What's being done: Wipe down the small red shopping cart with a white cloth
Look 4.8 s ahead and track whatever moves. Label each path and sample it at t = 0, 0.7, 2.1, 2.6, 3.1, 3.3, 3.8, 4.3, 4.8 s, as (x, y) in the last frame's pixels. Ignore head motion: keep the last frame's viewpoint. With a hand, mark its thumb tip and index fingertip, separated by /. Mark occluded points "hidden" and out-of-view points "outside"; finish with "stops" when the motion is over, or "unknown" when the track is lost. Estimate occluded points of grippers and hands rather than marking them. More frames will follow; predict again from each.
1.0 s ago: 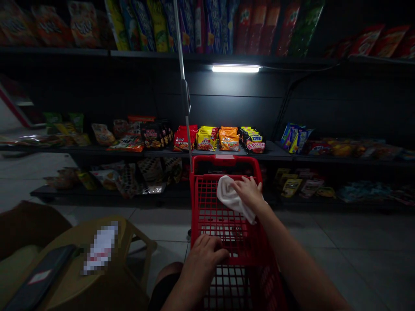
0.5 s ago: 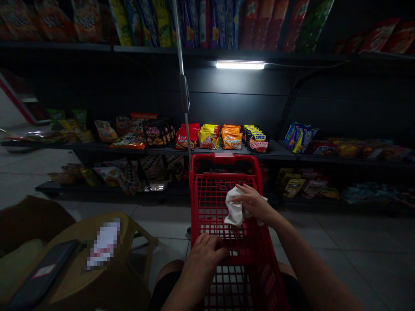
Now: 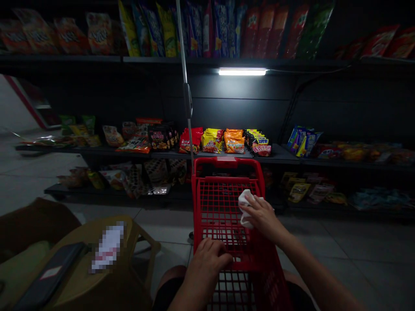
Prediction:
white cloth: (247, 207) (238, 188) (234, 189) (202, 202) (220, 206) (205, 194) (201, 222) (197, 234) (200, 243)
small red shopping cart: (233, 233) (233, 231) (231, 235) (231, 235) (232, 236) (232, 235) (231, 241) (232, 246) (234, 250)
left hand: (228, 264)/(231, 261) (230, 262)/(234, 258) (227, 263)/(234, 258) (225, 262)/(228, 259) (228, 262)/(232, 261) (226, 262)/(230, 260) (226, 267)/(234, 258) (223, 266)/(231, 257) (224, 272)/(231, 261)
right hand: (248, 216)/(238, 206) (237, 191)/(230, 186) (239, 194)/(232, 189) (208, 207)/(200, 203) (228, 211)/(220, 205) (209, 198)/(202, 194) (205, 227)/(199, 225) (203, 239)/(195, 238) (209, 255)/(202, 255)

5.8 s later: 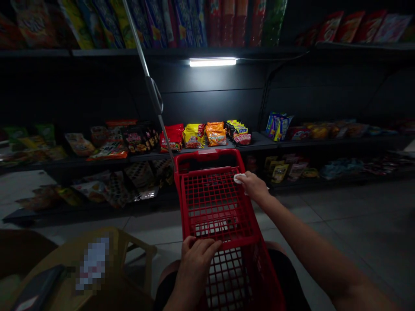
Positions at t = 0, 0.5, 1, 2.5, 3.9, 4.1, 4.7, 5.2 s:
white cloth: (240, 180) (249, 232) (206, 208) (195, 202) (203, 175) (196, 181) (210, 171) (216, 170)
left hand: (208, 253)/(221, 242) (209, 251)/(222, 243) (211, 250)/(223, 242) (217, 250)/(223, 243) (217, 252)/(223, 244) (213, 252)/(220, 245) (217, 250)/(223, 244) (211, 248)/(224, 243)
right hand: (242, 185)/(237, 182) (253, 237)/(247, 234) (197, 222)/(191, 210) (196, 210)/(191, 206) (202, 183)/(199, 180) (190, 188)/(180, 183) (213, 176)/(208, 172) (219, 177)/(213, 172)

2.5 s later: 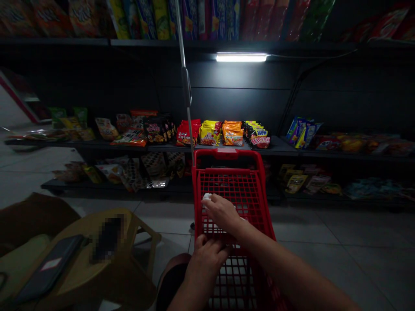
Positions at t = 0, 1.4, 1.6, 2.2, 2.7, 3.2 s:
white cloth: (208, 200) (219, 174) (211, 179) (226, 171) (232, 170) (233, 192)
right hand: (209, 208)/(204, 203) (217, 182)/(213, 178) (204, 185)/(195, 178) (229, 176)/(224, 171) (234, 177)/(229, 171) (231, 197)/(225, 198)

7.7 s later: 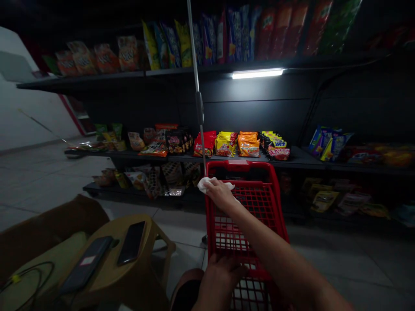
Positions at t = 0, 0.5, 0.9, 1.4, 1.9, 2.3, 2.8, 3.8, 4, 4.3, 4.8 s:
white cloth: (209, 185) (228, 220) (229, 184) (246, 212) (269, 209) (270, 248) (227, 201) (243, 190) (264, 192) (261, 225) (260, 195)
small red shopping cart: (247, 241) (248, 236) (248, 236) (248, 247) (249, 249) (248, 249) (247, 242) (247, 245) (250, 246) stops
left hand: (242, 278)/(246, 270) (243, 277)/(246, 271) (243, 276)/(247, 270) (233, 273)/(250, 271) (234, 274)/(250, 271) (237, 274)/(252, 272) (240, 275)/(248, 270) (236, 276)/(250, 271) stops
right hand: (209, 194)/(204, 189) (219, 231)/(211, 225) (218, 183)/(215, 182) (252, 214)/(244, 209) (275, 222)/(266, 209) (278, 255)/(266, 245) (214, 202)/(211, 199) (242, 193)/(238, 190) (266, 192)/(263, 190) (264, 234)/(259, 231) (260, 192)/(259, 192)

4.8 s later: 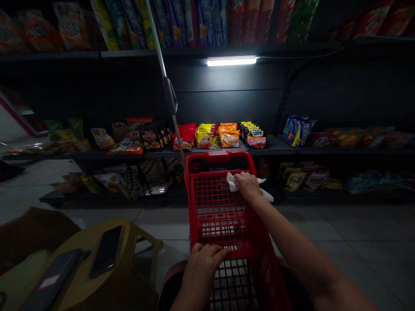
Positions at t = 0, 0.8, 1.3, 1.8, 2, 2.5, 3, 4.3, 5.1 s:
white cloth: (237, 182) (249, 186) (254, 200) (257, 209) (259, 238) (207, 210) (206, 226) (200, 180) (199, 195)
right hand: (237, 180)/(236, 180) (248, 189)/(248, 187) (252, 202)/(253, 201) (255, 214)/(256, 214) (260, 246)/(259, 247) (199, 216)/(199, 215) (199, 235)/(199, 234) (194, 182)/(195, 183) (193, 197)/(193, 196)

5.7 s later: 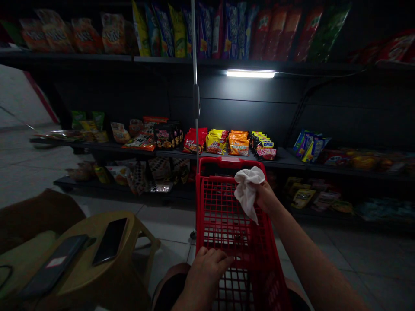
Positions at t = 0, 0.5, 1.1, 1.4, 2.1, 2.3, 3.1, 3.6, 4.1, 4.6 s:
white cloth: (248, 188) (241, 199) (204, 187) (239, 189) (208, 199) (224, 202) (247, 225) (241, 221) (253, 238) (216, 235)
small red shopping cart: (235, 237) (234, 237) (233, 238) (236, 237) (232, 239) (233, 239) (234, 244) (236, 245) stops
left hand: (227, 267)/(235, 258) (226, 267)/(235, 259) (225, 266)/(232, 258) (228, 266)/(236, 258) (221, 268)/(226, 267) (222, 266)/(231, 262) (223, 267)/(234, 261) (225, 268)/(234, 259) stops
right hand: (248, 181)/(243, 178) (242, 199)/(240, 187) (199, 197)/(198, 186) (240, 187)/(236, 184) (205, 211)/(202, 204) (229, 206)/(224, 201) (262, 225)/(254, 229) (232, 236)/(224, 225) (258, 251)/(250, 244) (217, 252)/(214, 247)

